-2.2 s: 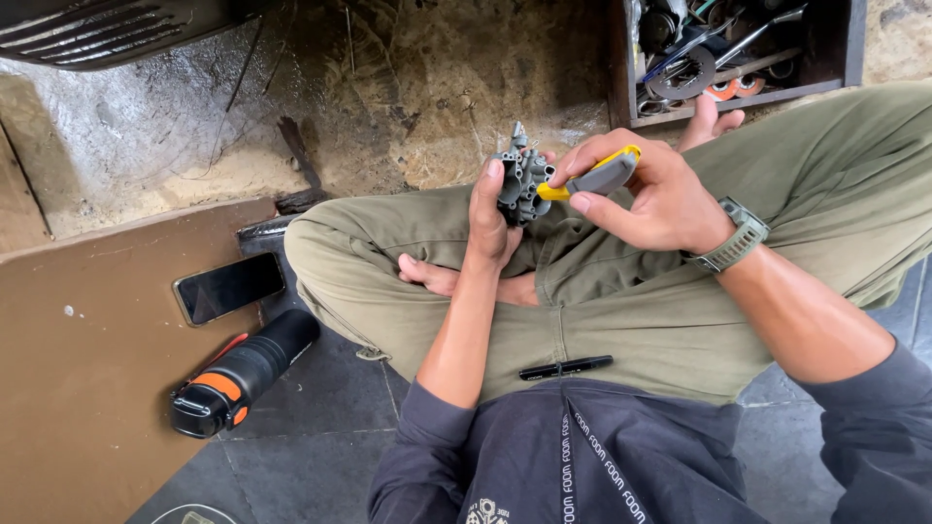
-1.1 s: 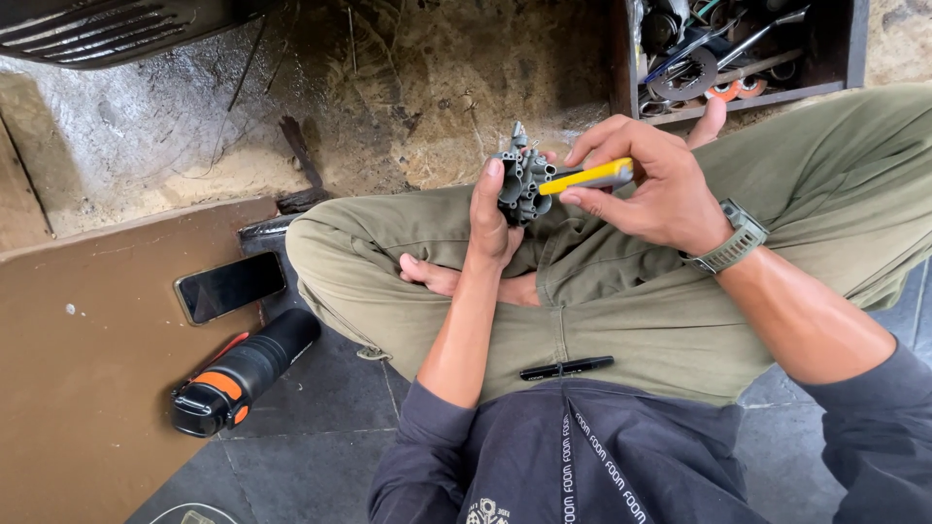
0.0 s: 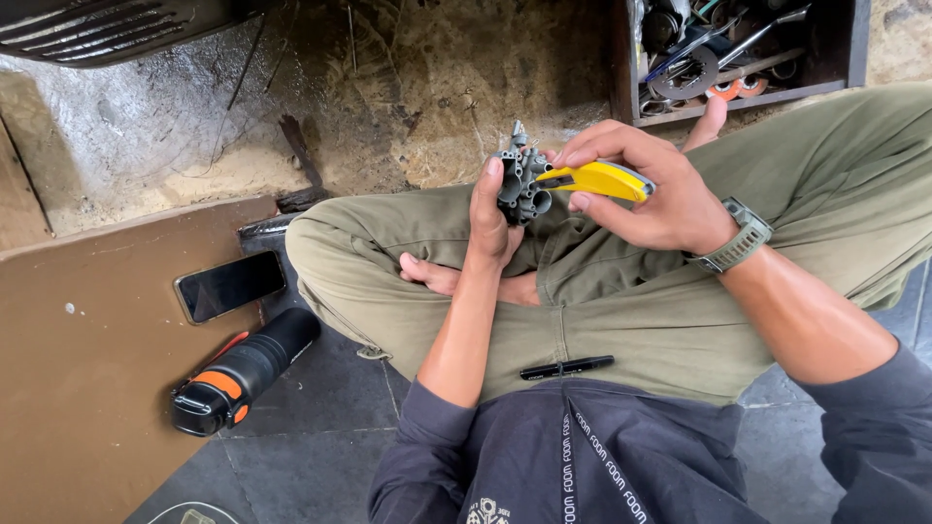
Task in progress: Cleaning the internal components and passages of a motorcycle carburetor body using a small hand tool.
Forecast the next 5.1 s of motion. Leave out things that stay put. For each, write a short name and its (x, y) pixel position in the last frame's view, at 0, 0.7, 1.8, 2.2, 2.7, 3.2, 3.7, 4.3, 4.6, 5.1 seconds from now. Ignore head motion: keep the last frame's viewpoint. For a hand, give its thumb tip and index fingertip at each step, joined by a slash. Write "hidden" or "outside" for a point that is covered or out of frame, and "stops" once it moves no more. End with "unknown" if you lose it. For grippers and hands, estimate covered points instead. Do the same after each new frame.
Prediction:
right hand: (576, 192)/(573, 164) (570, 195)/(576, 156) (575, 194)/(592, 165) (572, 191)/(580, 157) (577, 187)/(574, 152) (576, 188)/(578, 158) (577, 188)/(580, 161) (577, 186)/(585, 156) (582, 187)/(583, 148) (578, 179)/(581, 138)

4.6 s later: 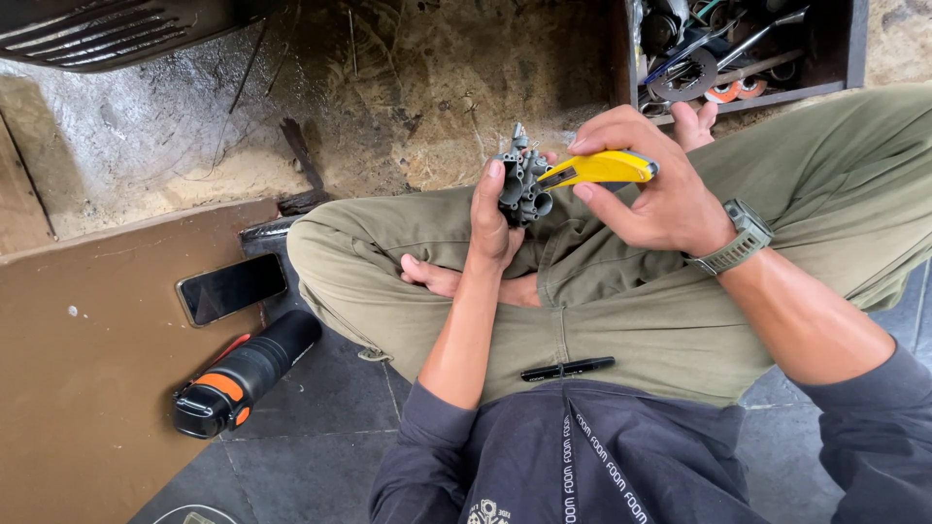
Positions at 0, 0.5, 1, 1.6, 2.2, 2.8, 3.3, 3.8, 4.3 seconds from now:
yellow and grey utility knife: (600, 169) (592, 168) (593, 160) (593, 159) (586, 167) stops
right hand: (581, 187)/(581, 149) (576, 180)/(579, 139) (591, 185)/(617, 134) (591, 173)/(601, 142) (591, 177)/(601, 146) (605, 185)/(603, 132) (615, 176)/(600, 121) (591, 191)/(602, 152) (587, 184)/(607, 136)

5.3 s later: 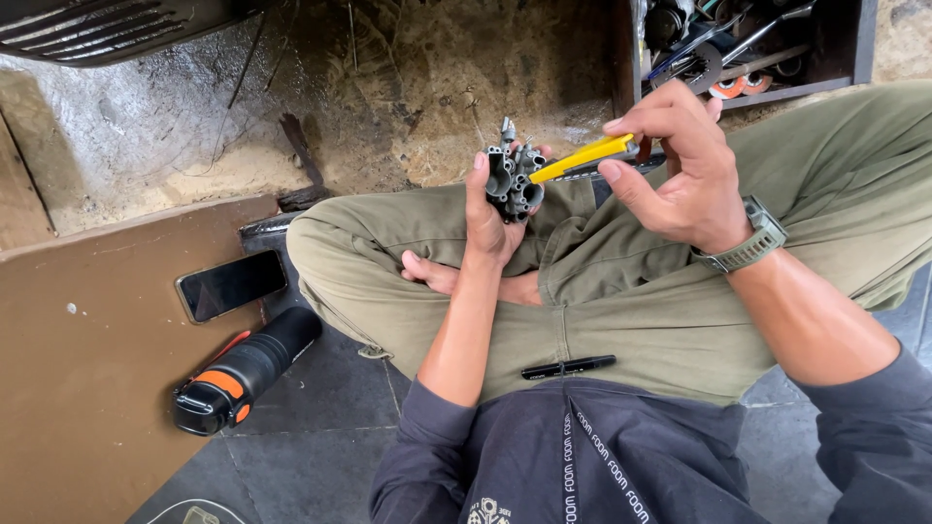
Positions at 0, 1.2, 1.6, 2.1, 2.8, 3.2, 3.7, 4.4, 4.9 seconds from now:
yellow and grey utility knife: (584, 156) (596, 173) (604, 181) (616, 199) (594, 173) (622, 184) (627, 180) (599, 222) (598, 234)
left hand: (477, 158)/(516, 146) (483, 160)/(522, 142) (479, 158)/(525, 140) (474, 158)/(523, 140) (466, 159)/(516, 138) (475, 160)/(523, 141) (474, 162)/(528, 143) stops
right hand: (606, 164)/(615, 131) (589, 189)/(614, 158) (582, 196)/(574, 162) (577, 202)/(569, 180) (575, 175)/(541, 166) (584, 184)/(574, 160) (583, 176)/(564, 160) (545, 213)/(557, 186) (543, 219)/(553, 191)

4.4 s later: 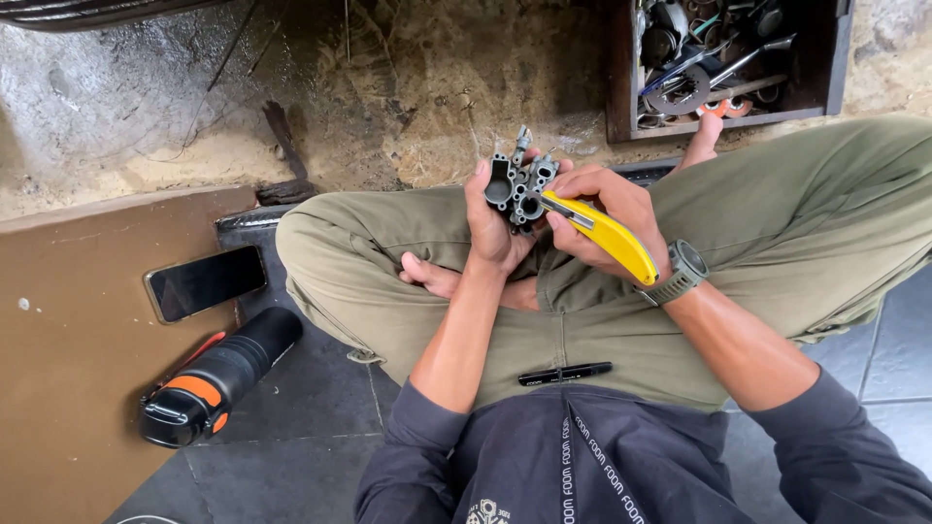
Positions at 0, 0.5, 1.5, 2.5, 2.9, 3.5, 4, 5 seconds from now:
yellow and grey utility knife: (603, 233) (601, 244) (600, 244) (603, 242) (602, 238) (613, 223) (625, 193) (627, 196)
left hand: (473, 161)/(534, 145) (477, 162)/(535, 147) (481, 165)/(540, 150) (478, 160)/(539, 148) (479, 160)/(539, 147) (481, 162)/(536, 153) (490, 157)/(550, 161) (495, 158)/(553, 170)
right hand: (550, 221)/(562, 195) (548, 227)/(558, 200) (549, 224)/(561, 199) (554, 228)/(558, 206) (551, 226)/(556, 202) (554, 212)/(552, 184) (560, 201)/(554, 177) (562, 203)/(558, 187)

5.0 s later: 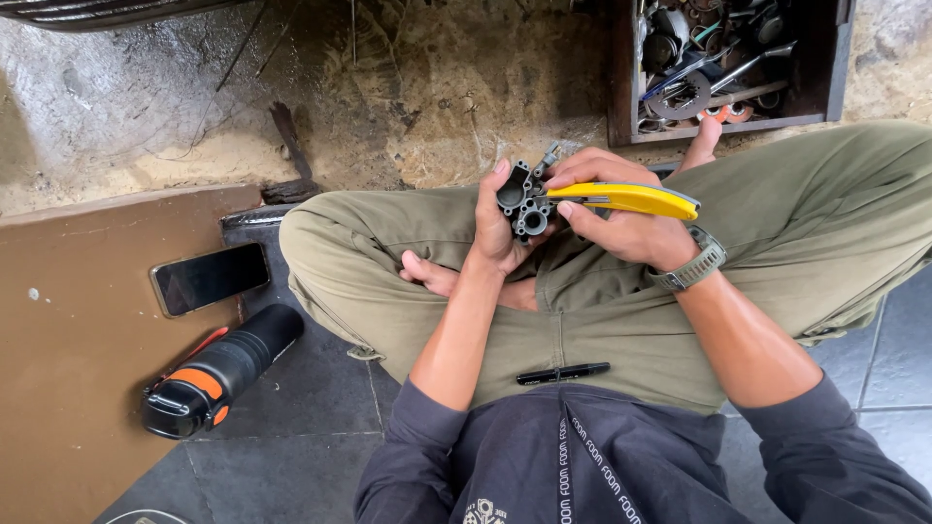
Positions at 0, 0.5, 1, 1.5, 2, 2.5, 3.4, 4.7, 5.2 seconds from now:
yellow and grey utility knife: (623, 198) (626, 199) (621, 204) (612, 219) (611, 226) (610, 227) (610, 245) (602, 249) (597, 249)
left hand: (491, 160)/(548, 173) (492, 161)/(548, 173) (491, 158)/(548, 167) (490, 158)/(550, 165) (492, 158)/(551, 165) (492, 159)/(551, 168) (491, 158)/(548, 163) (491, 158)/(543, 159) (488, 157)/(538, 156)
right hand: (559, 204)/(556, 189) (558, 208)/(556, 193) (555, 209)/(552, 194) (546, 218)/(549, 199) (543, 224)/(547, 200) (542, 225)/(546, 204) (545, 221)/(556, 202) (538, 217)/(552, 201) (538, 218)/(553, 203)

